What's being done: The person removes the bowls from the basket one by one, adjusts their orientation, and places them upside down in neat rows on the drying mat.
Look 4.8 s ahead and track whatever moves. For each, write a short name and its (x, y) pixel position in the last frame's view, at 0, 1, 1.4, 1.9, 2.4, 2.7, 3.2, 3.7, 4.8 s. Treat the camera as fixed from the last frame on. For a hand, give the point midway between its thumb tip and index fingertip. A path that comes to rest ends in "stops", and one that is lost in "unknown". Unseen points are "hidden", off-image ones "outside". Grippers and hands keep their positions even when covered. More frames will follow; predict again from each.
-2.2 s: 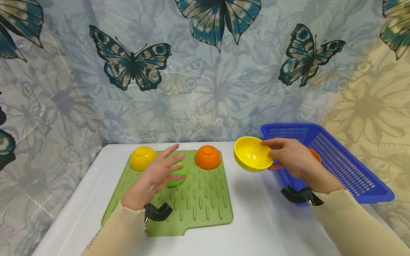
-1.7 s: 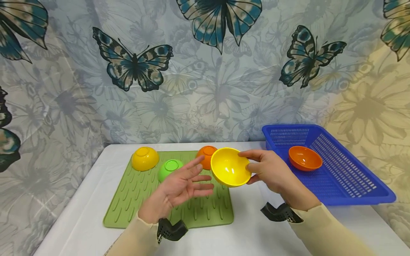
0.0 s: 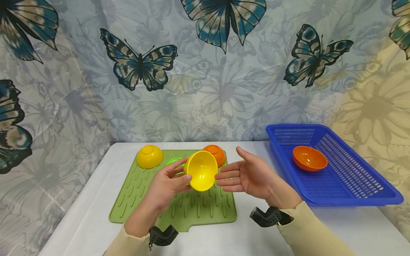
yellow plastic bowl: (202, 171) (210, 175) (212, 182) (213, 185) (212, 178) (209, 177) (204, 178) (184, 176) (139, 191)
left hand: (196, 168) (211, 191) (214, 199) (214, 201) (211, 173) (203, 169) (204, 176) (183, 173) (136, 189)
right hand: (234, 159) (232, 160) (227, 170) (224, 177) (224, 172) (221, 172) (215, 174) (195, 173) (151, 188)

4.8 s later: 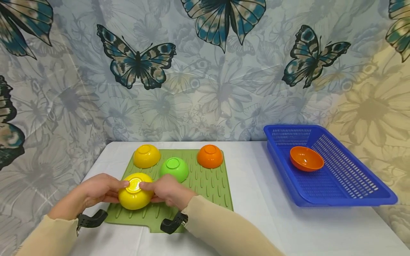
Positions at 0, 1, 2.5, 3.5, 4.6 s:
right hand: (149, 188) (147, 191) (148, 192) (165, 186) (308, 142)

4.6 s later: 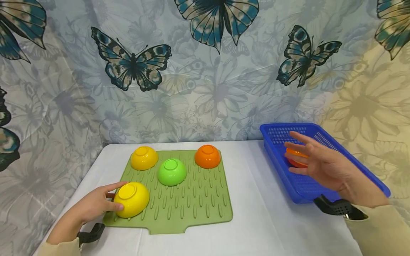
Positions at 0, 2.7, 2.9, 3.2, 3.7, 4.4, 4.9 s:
orange plastic bowl: (300, 158) hidden (301, 150) (300, 146) (291, 148) (270, 159) (245, 173)

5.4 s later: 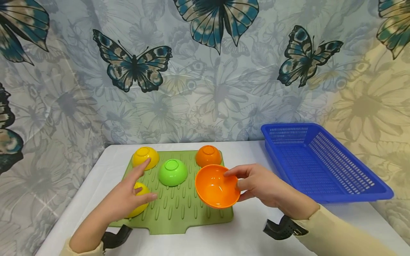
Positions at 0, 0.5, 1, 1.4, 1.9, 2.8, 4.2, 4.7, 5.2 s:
orange plastic bowl: (218, 186) (212, 187) (211, 189) (210, 188) (209, 184) (214, 190) (212, 191) (210, 187) (208, 182)
left hand: (159, 176) (191, 176) (200, 182) (200, 182) (201, 180) (212, 205) (203, 180) (208, 184) (207, 179)
right hand: (234, 183) (228, 184) (227, 186) (238, 170) (246, 173) (242, 172) (226, 188) (223, 184) (222, 178)

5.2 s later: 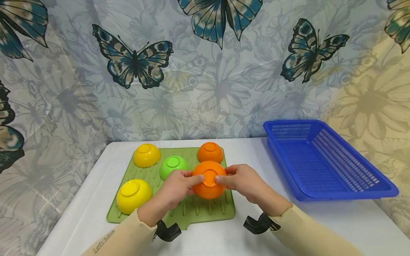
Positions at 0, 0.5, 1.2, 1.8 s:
orange plastic bowl: (209, 180) (211, 189) (211, 193) (211, 193)
left hand: (208, 177) (210, 188) (211, 192) (207, 193)
right hand: (224, 176) (224, 185) (226, 189) (225, 191)

